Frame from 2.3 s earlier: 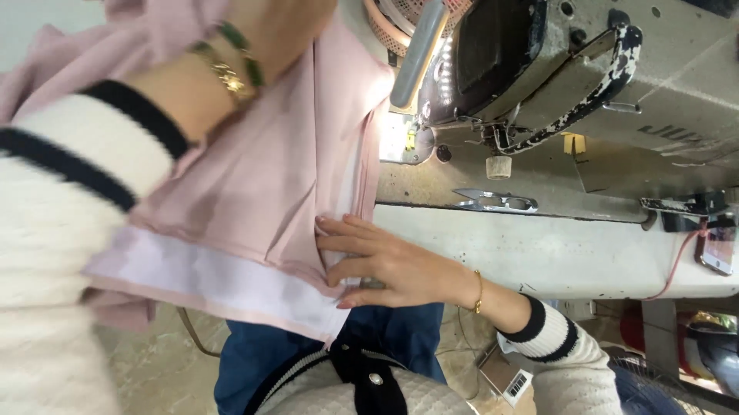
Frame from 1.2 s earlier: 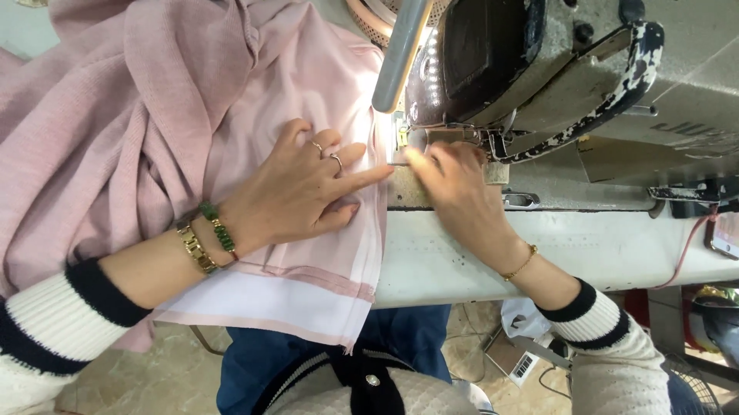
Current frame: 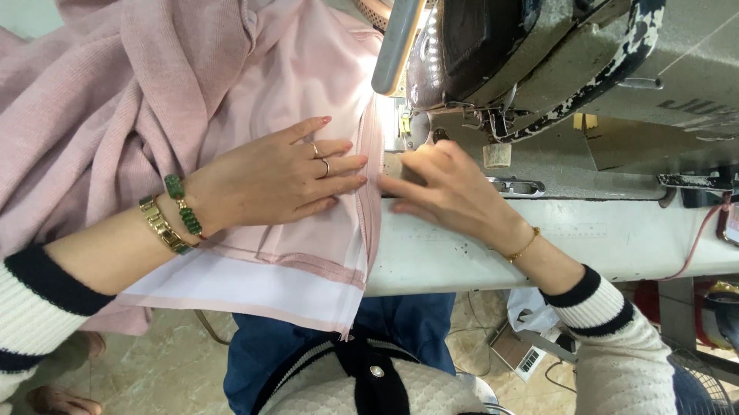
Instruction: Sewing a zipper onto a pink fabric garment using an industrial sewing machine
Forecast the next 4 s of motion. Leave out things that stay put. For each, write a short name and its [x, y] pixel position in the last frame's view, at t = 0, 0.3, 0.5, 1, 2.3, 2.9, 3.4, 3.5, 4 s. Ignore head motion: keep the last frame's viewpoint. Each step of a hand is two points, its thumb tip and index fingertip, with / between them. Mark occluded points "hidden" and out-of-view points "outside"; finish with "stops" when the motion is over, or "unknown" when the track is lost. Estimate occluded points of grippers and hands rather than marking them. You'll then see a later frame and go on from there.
pink garment with zipper: [202, 144] [202, 147] [202, 151] [220, 148] [221, 138] [224, 137] [229, 131] [233, 129] [216, 138]
left hand: [335, 205]/[365, 177] [349, 259]/[370, 216] [327, 303]/[351, 238] [362, 288]/[380, 233] [361, 208]/[381, 159] [363, 226]/[387, 160] [374, 212]/[395, 144] [377, 203]/[399, 137] [373, 218]/[389, 151]
right hand: [388, 212]/[378, 180] [391, 274]/[377, 231] [389, 275]/[370, 234] [408, 255]/[390, 215] [394, 225]/[401, 193] [394, 218]/[402, 191] [409, 143]/[418, 138] [414, 141]/[421, 145] [414, 163]/[399, 137]

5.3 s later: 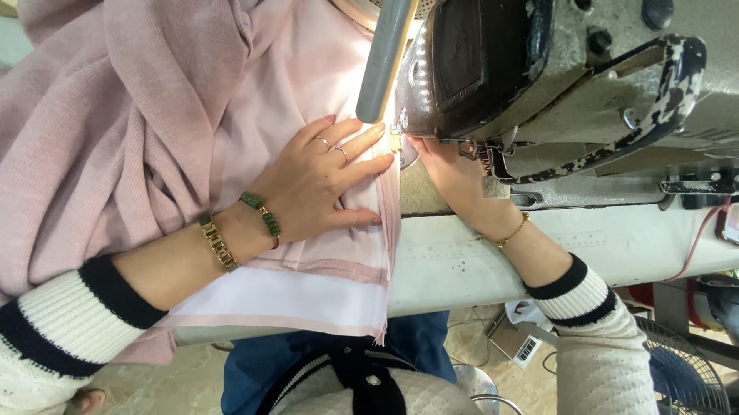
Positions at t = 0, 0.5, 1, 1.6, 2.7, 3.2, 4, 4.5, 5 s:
pink garment with zipper: [214, 156] [228, 152] [224, 161] [220, 170] [228, 147] [316, 148] [325, 168] [330, 178] [265, 206]
left hand: [379, 223]/[391, 160] [376, 225]/[385, 156] [378, 225]/[387, 156] [376, 225]/[387, 156] [378, 220]/[390, 150] [388, 217]/[397, 201] unknown
right hand: [414, 146]/[416, 128] [435, 147]/[409, 130] [421, 146]/[407, 130] [408, 137]/[419, 125] [428, 162]/[434, 135] [602, 261]/[608, 248] outside outside [543, 247]/[544, 228]

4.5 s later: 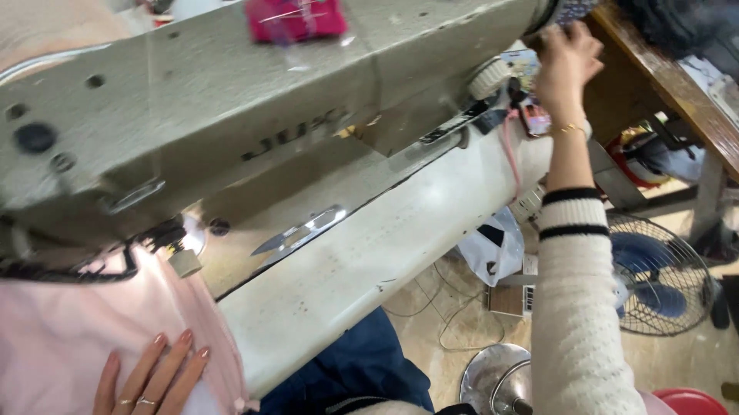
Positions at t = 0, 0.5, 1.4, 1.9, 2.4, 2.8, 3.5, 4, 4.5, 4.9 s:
pink garment with zipper: [92, 329] outside outside outside outside outside outside outside outside outside
left hand: [220, 397]/[199, 358] outside [159, 411]/outside [236, 319]/[235, 322] [232, 234]/[232, 235] [223, 266]/[221, 265] [225, 393]/[208, 338] [225, 373]/[193, 317] [225, 404]/[218, 338] [220, 399]/[216, 332]
right hand: [562, 67]/[547, 25] [333, 263]/[317, 250] outside outside outside outside [236, 307]/[213, 302] [225, 349]/[211, 330] [220, 324]/[196, 300] [213, 326]/[197, 298]

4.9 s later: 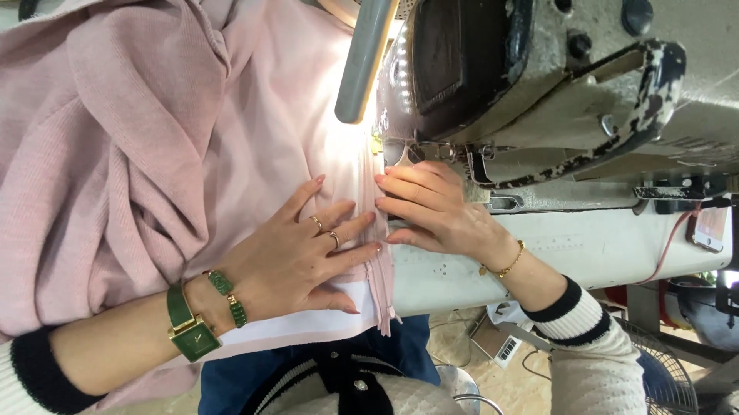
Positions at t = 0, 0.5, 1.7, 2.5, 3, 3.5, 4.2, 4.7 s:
pink garment with zipper: [202, 179] [197, 144] [185, 188] [178, 150] [171, 108] [173, 93] [170, 91] [168, 76]
left hand: [357, 308]/[381, 247] [355, 270]/[381, 214] [352, 296]/[372, 228] [354, 289]/[385, 221] [349, 247]/[377, 190] [345, 213]/[376, 171] [341, 175]/[366, 178] [331, 148]/[364, 157]
right hand: [389, 242]/[379, 205] [390, 221]/[378, 184] [397, 291]/[383, 257] [396, 269]/[387, 228] [390, 239]/[384, 205] [396, 240]/[394, 213] [396, 243]/[400, 220] [388, 227]/[388, 202]

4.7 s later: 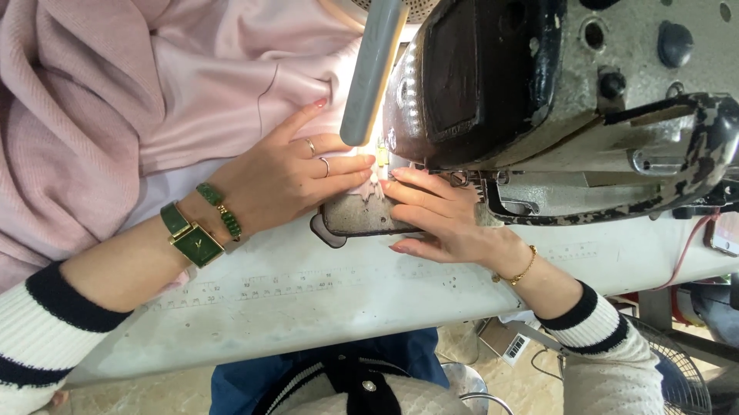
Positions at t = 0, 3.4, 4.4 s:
pink garment with zipper: [162, 110] [67, 168] [49, 207]
left hand: [335, 163]/[369, 172] [226, 229]/[229, 235] [225, 277]/[279, 259]

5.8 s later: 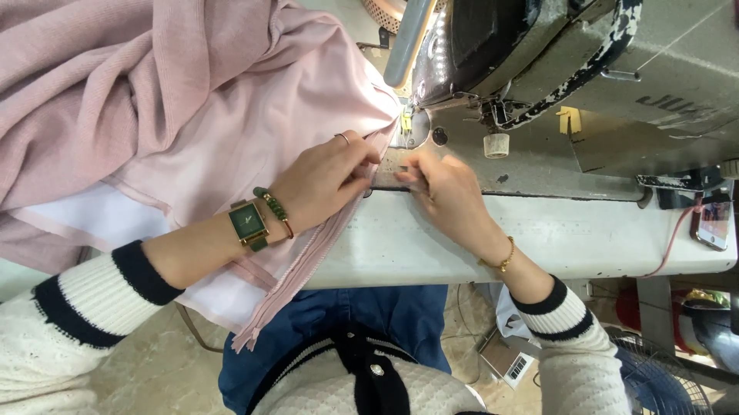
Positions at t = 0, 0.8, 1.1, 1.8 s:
pink garment with zipper: [196, 133] [195, 133] [193, 134] [141, 124]
metal thread snips: [406, 173] [392, 180] [386, 183] [340, 150]
left hand: [366, 186]/[369, 168] [382, 164]/[373, 165] [370, 150]/[362, 156] [291, 93]/[284, 105]
right hand: [409, 182]/[412, 178] [381, 193]/[399, 177] [375, 195]/[393, 181] [330, 162]/[351, 145]

